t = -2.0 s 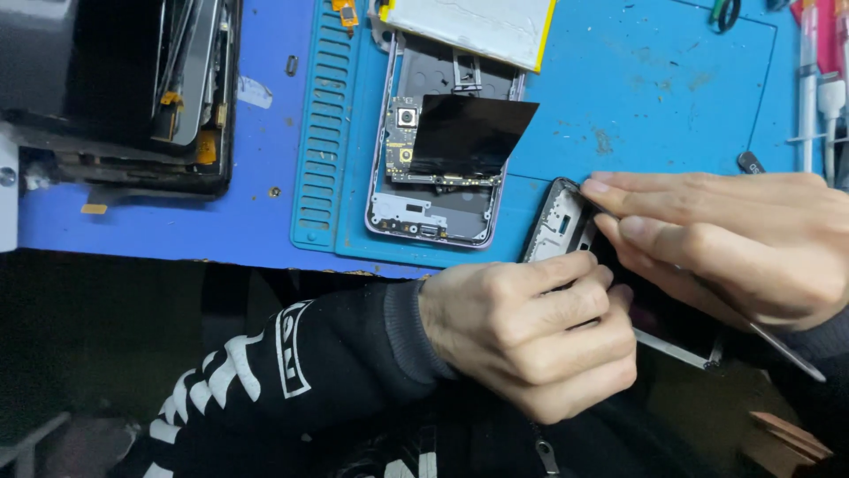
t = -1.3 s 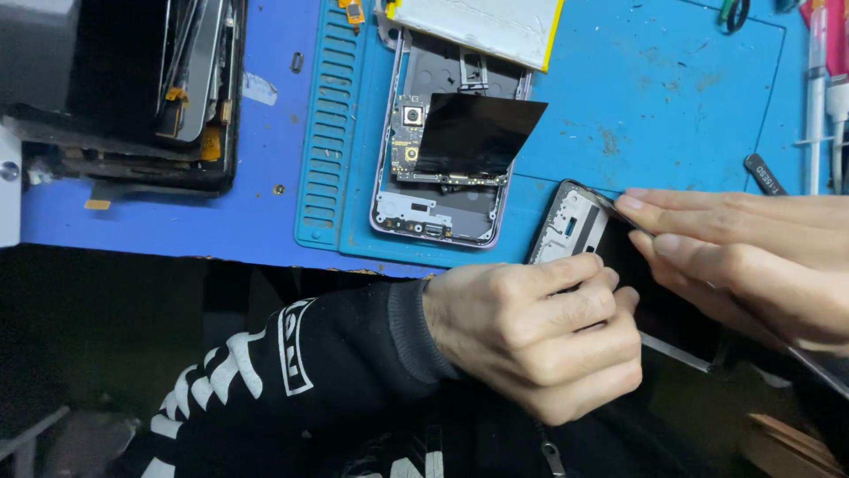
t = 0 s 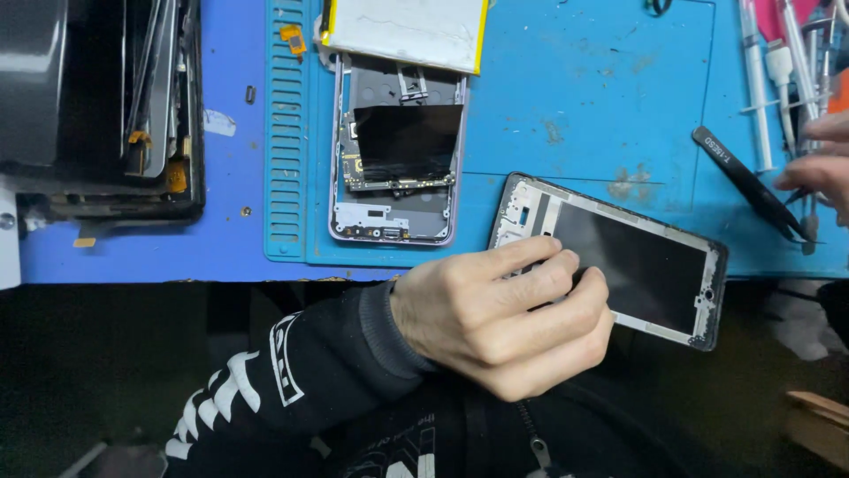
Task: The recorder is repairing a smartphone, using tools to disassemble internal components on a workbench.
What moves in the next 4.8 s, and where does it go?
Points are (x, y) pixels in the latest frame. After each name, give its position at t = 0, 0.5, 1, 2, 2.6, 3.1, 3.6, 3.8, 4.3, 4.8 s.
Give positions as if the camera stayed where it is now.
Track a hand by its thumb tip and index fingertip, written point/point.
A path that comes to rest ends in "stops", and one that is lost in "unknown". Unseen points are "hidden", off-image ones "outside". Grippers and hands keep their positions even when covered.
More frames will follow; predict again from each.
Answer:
phone display frame: (608, 260) (621, 264) (618, 263) (611, 272) (605, 270) (596, 267) stops
flat steel scalpel: (811, 212) (683, 169) (663, 177) stops
round-handled metal craft knife: hidden (778, 86) (778, 86) (768, 102) (780, 221) (755, 240) (750, 225) (749, 226) (765, 246) (757, 248)
left hand: (576, 311)/(580, 299) (589, 308)/(630, 285) (589, 308)/(629, 283) (593, 310)/(621, 289) (589, 302)/(612, 286) (594, 306)/(606, 285) (594, 311)/(605, 288) (587, 310)/(603, 290) stops
right hand: (770, 217)/(778, 203) (718, 210)/(729, 181) (753, 223)/(763, 189) (770, 163)/(799, 149) (728, 216)/(710, 218) (724, 242)/(705, 237) (686, 220)/(679, 229) (681, 214)/(679, 230) (710, 244)/(699, 257) (684, 246)/(674, 249)

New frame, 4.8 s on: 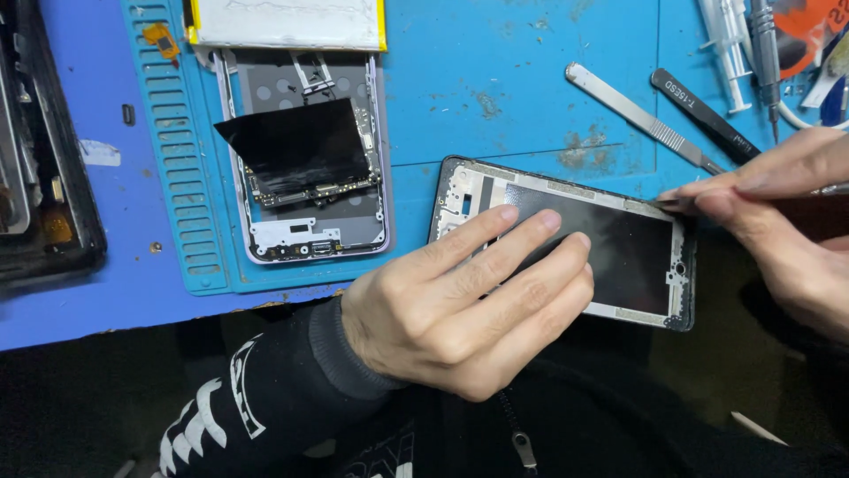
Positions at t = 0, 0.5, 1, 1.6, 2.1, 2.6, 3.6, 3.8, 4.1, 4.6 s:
phone display frame: (564, 243) (569, 241) (579, 242) stops
round-handled metal craft knife: (776, 190) (770, 189) (816, 198) (838, 193) (827, 188) (847, 221) (790, 305) (787, 315) (777, 305) (778, 290)
left hand: (556, 295)/(576, 266) (557, 285)/(582, 260) (562, 279)/(585, 261) stops
right hand: (693, 195)/(682, 200) (692, 175)/(710, 187) (709, 181)/(707, 194) (735, 186)/(791, 164) (728, 188)/(779, 172) (783, 215)/(783, 205) (728, 261)/(699, 245) (731, 269)/(698, 249) (731, 270)/(691, 238) (736, 274)/(696, 250)

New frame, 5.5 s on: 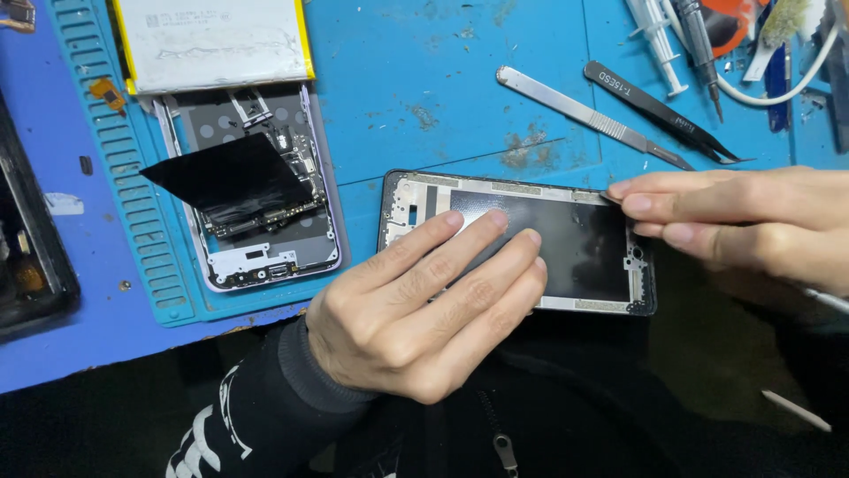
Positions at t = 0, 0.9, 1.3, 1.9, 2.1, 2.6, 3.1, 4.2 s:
round-handled metal craft knife: (736, 260) (725, 242) (729, 244) (721, 248) (713, 242) (737, 237) (716, 255) (720, 223)
right hand: (707, 243)/(659, 224) (677, 227)/(679, 216) (680, 235)/(683, 221) (670, 235)/(666, 224) (655, 227)/(658, 218) (659, 226)/(673, 220) (668, 256)/(646, 227) (668, 212)/(660, 209)

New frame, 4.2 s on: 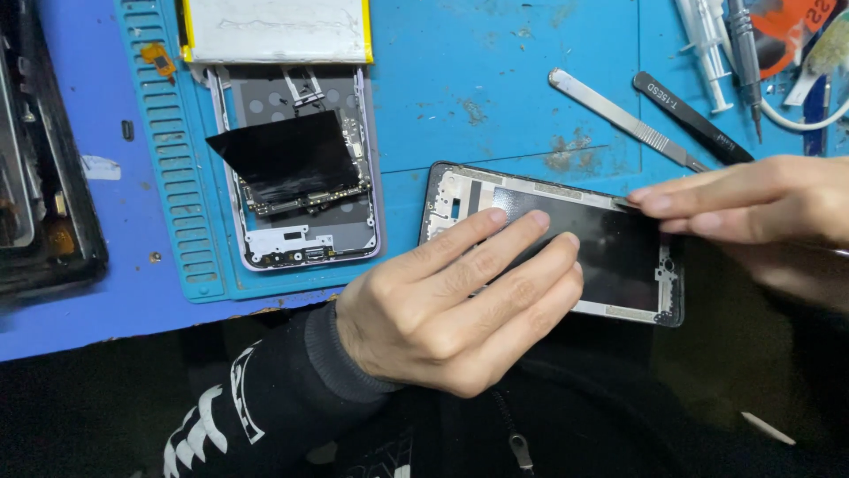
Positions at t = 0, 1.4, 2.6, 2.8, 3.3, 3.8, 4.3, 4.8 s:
round-handled metal craft knife: (749, 234) (780, 197) (764, 182) (761, 183) (728, 161) (752, 171) (747, 173) (761, 275)
right hand: (697, 221)/(692, 216) (705, 183)/(750, 168) (681, 181)/(697, 178) (669, 175)/(709, 164) (654, 166)/(700, 149) (668, 169)/(694, 166) (673, 167)/(676, 163) (724, 240)/(686, 227)

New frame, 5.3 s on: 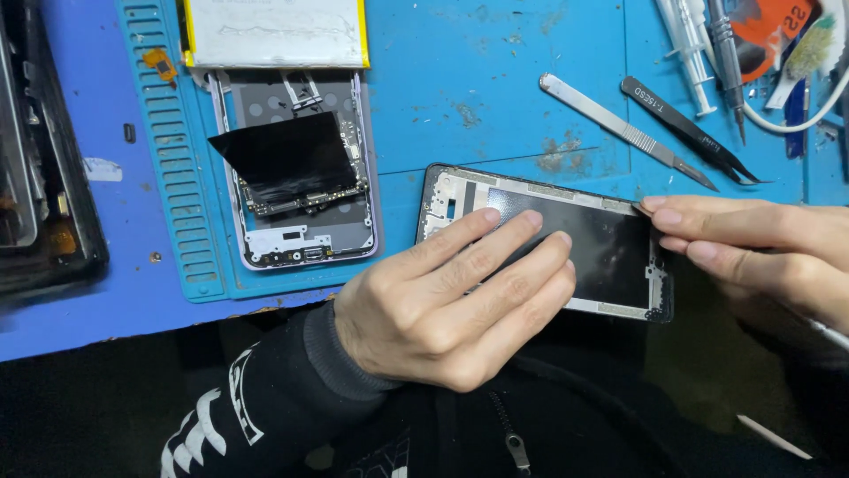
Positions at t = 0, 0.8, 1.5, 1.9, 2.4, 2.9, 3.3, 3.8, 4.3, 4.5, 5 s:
phone display frame: (547, 243) (539, 243) (538, 243) (535, 241) (532, 244) (531, 242) stops
round-handled metal craft knife: (756, 285) (716, 274) (732, 262) (729, 248) (718, 231) (723, 191) (761, 184) (731, 179) (699, 175) (673, 162) (689, 163)
left hand: (538, 286)/(560, 263) (539, 286)/(557, 264) (542, 289)/(559, 265) (538, 289)/(553, 263) (536, 293)/(549, 269) (531, 289)/(549, 265) (533, 288)/(549, 263) (531, 289)/(549, 262) (532, 292)/(541, 265) stops
right hand: (721, 253)/(675, 230) (675, 252)/(641, 226) (681, 244)/(660, 232) (642, 231)/(643, 221) (627, 203)/(647, 189) (645, 177)/(675, 166) (682, 184)/(657, 188) (644, 168)/(651, 180) (619, 167)/(667, 157) (597, 162)/(654, 153) (611, 161)/(649, 152)

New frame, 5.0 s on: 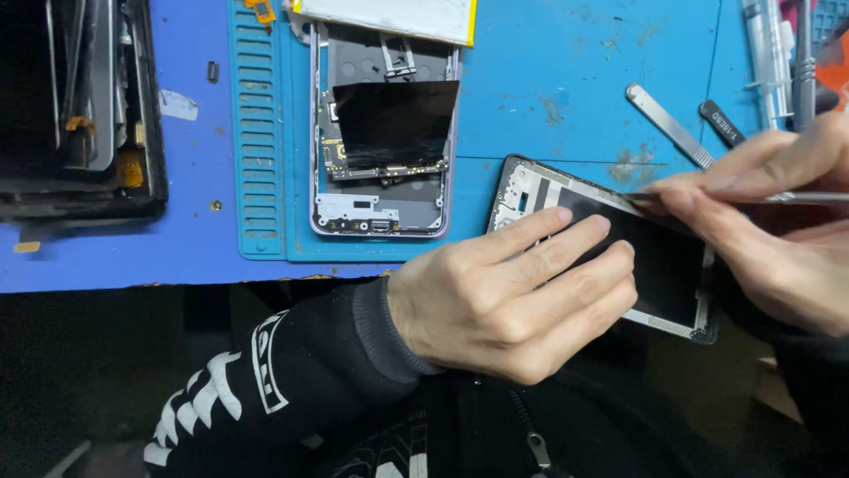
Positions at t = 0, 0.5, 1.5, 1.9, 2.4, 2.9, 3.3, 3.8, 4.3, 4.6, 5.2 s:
round-handled metal craft knife: (756, 198) (758, 198) (756, 271) (733, 295) (724, 291) (761, 297) (738, 293) (765, 275) (766, 238) (757, 207) (761, 201)
right hand: (676, 186)/(718, 182) (678, 187)/(717, 180) (668, 222)/(697, 238) (654, 245)/(656, 228) (653, 248)/(645, 229) (684, 253)/(676, 237) (665, 255)/(651, 231) (687, 244)/(670, 229) (661, 198)/(702, 184) (679, 192)/(729, 182) (673, 182)/(721, 177)

